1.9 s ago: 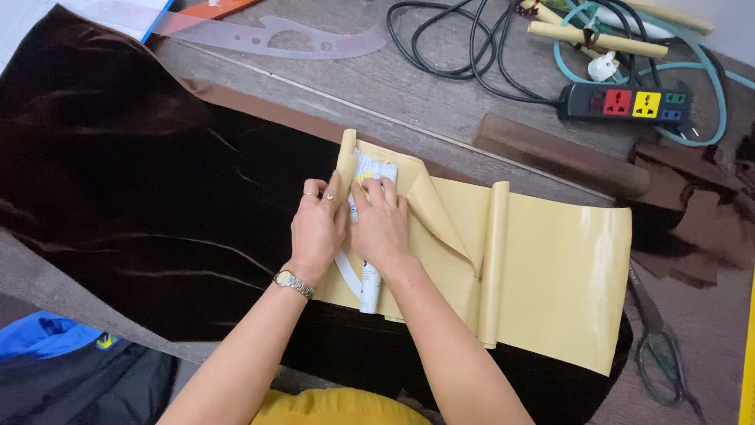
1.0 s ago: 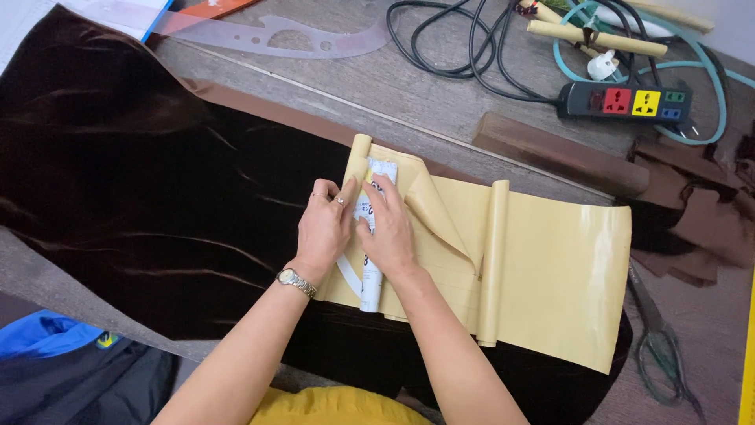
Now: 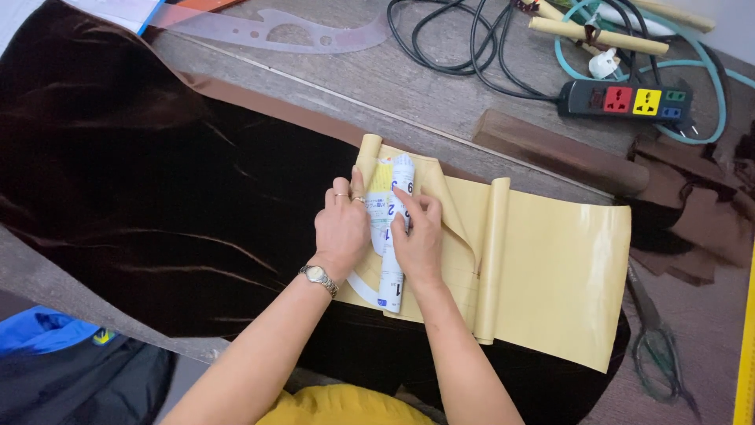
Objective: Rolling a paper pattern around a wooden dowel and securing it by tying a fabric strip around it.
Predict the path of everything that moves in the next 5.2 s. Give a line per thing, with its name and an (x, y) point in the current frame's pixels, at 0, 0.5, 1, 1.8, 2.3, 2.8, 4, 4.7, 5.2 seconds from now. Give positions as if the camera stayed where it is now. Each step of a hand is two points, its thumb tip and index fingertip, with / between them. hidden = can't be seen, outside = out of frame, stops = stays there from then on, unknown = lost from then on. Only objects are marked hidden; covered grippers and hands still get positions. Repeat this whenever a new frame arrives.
tan pattern paper roll: (472, 254) (473, 255) (476, 254) (477, 254) (479, 253) (481, 254) (487, 259) (499, 262) (502, 263)
white printed calendar paper pattern: (395, 231) (396, 232) (398, 232) (403, 233) (402, 232) (404, 232) (427, 234) (433, 230) (440, 239)
left hand: (360, 213)/(353, 171) (362, 207)/(356, 172) (373, 211)/(374, 174) (382, 214)/(375, 213) (376, 204)/(377, 205) (388, 211)/(376, 213) (381, 222)/(378, 220) (397, 226)/(399, 225) (417, 244)/(418, 239)
right hand: (398, 217)/(397, 189) (392, 218)/(397, 194) (386, 224)/(398, 195) (400, 226)/(408, 194) (378, 247)/(394, 206) (380, 249)/(395, 205) (433, 242)/(448, 219) (436, 243)/(450, 229) (440, 259)/(455, 238)

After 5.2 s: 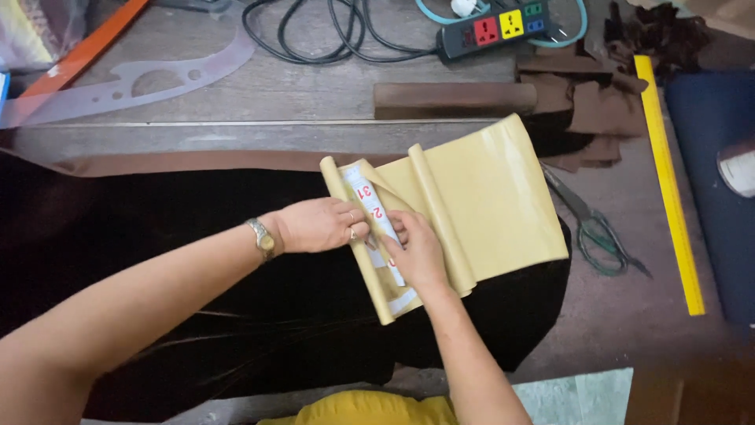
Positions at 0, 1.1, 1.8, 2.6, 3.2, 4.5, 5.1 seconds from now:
tan pattern paper roll: (436, 220) (428, 227) stops
white printed calendar paper pattern: (375, 221) (370, 259) (371, 258) (374, 256) (381, 254) (377, 247) (378, 242)
left hand: (357, 234)/(356, 230) (356, 290)/(362, 275) (354, 296)/(355, 284) (357, 301)/(354, 287) (359, 302)/(362, 278) (380, 293)/(366, 270) (379, 292)/(372, 267)
right hand: (383, 238)/(389, 214) (389, 286)/(372, 253) (387, 278)/(384, 256) (375, 289)/(382, 248) (377, 293)/(385, 248) (381, 283)/(394, 247) (358, 301)/(379, 288)

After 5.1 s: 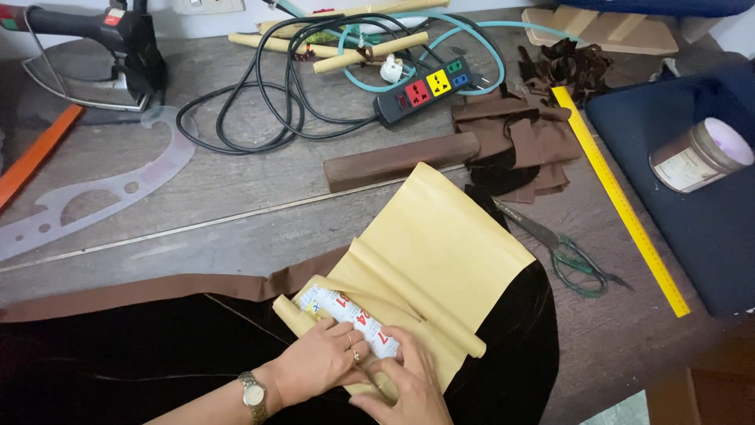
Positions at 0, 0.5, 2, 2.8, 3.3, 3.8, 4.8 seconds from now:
tan pattern paper roll: (408, 300) (408, 300) (411, 295) (418, 291) stops
white printed calendar paper pattern: (360, 326) (360, 327) (361, 323) (374, 319) (373, 328) (375, 326) (377, 307)
left hand: (372, 380)/(358, 352) (329, 356)/(312, 322) (363, 385)/(366, 359) (379, 365)/(378, 349) (373, 373)/(368, 360) (370, 376)/(358, 371) (379, 358)/(374, 350)
right hand: (351, 401)/(371, 378) (353, 399)/(373, 385) (382, 357)/(385, 339) (391, 332)/(389, 316) (388, 338)/(373, 326) (381, 345)/(380, 326) (393, 320)/(390, 305)

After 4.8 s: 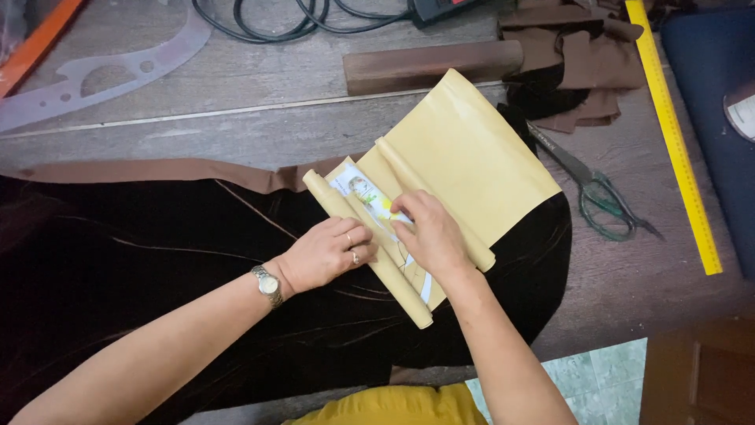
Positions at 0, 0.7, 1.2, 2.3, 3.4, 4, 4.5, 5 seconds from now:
left hand: (375, 258)/(372, 251) (367, 258)/(373, 248) (370, 233)/(361, 227) (376, 238)/(366, 215) (373, 240)/(367, 215) (372, 242)/(363, 208) (372, 241)/(362, 210) (370, 230)/(363, 214)
right hand: (396, 228)/(394, 213) (385, 230)/(387, 222) (386, 230)/(385, 226) (386, 231)/(389, 225) (384, 223)/(391, 224) (383, 227)/(387, 224) (381, 226)/(389, 222) (388, 228)/(388, 222)

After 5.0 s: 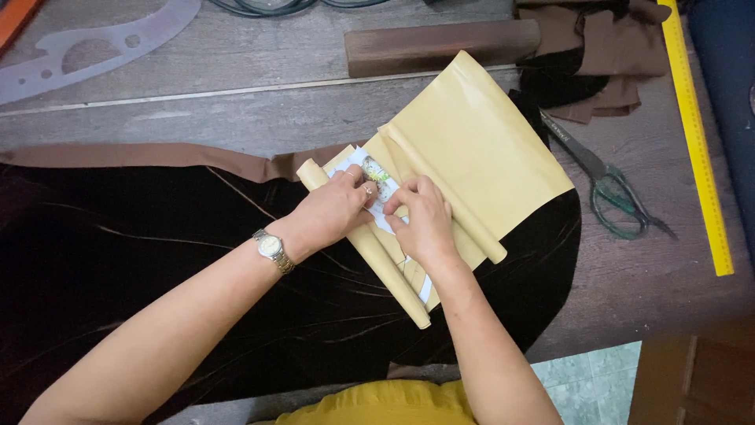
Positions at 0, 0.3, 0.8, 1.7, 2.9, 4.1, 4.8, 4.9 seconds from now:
left hand: (370, 221)/(364, 205) (369, 212)/(362, 200) (368, 212)/(364, 202) (376, 227)/(372, 210) (358, 254)/(358, 222) (378, 240)/(365, 217) (366, 250)/(368, 227) (364, 252)/(370, 227)
right hand: (389, 220)/(389, 214) (395, 225)/(389, 216) (392, 236)/(393, 218) stops

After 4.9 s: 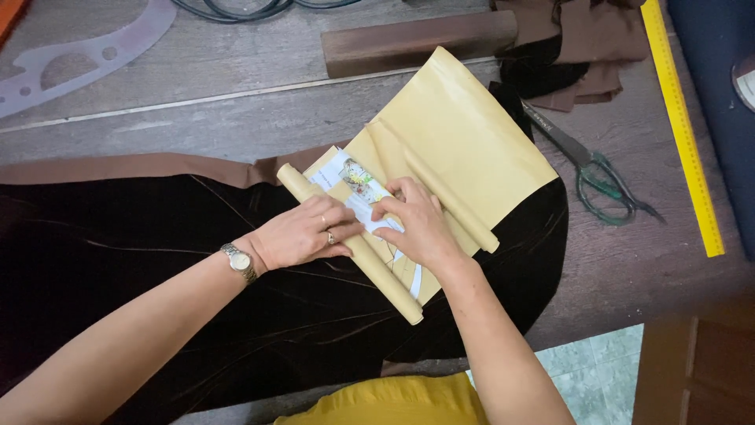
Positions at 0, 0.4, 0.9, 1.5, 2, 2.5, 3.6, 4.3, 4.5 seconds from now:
tan pattern paper roll: (419, 183) (419, 182) (421, 181) (422, 180) (421, 180) (426, 177) (430, 176) stops
white printed calendar paper pattern: (374, 205) (374, 205) (375, 204) (376, 202) (377, 202) (382, 200) (392, 200) (391, 191) (391, 189)
left hand: (354, 252)/(359, 227) (349, 256)/(361, 227) (358, 250)/(351, 223) (367, 237)/(358, 220) (366, 253)/(375, 224) (380, 238)/(368, 220) (377, 233)/(377, 217) stops
right hand: (378, 235)/(378, 222) (378, 235)/(378, 222) (378, 237)/(379, 222) (380, 235)/(380, 222) (380, 233)/(379, 223) (394, 230)/(384, 214) (416, 195)/(406, 185) (405, 200)/(412, 184) (405, 201)/(412, 178)

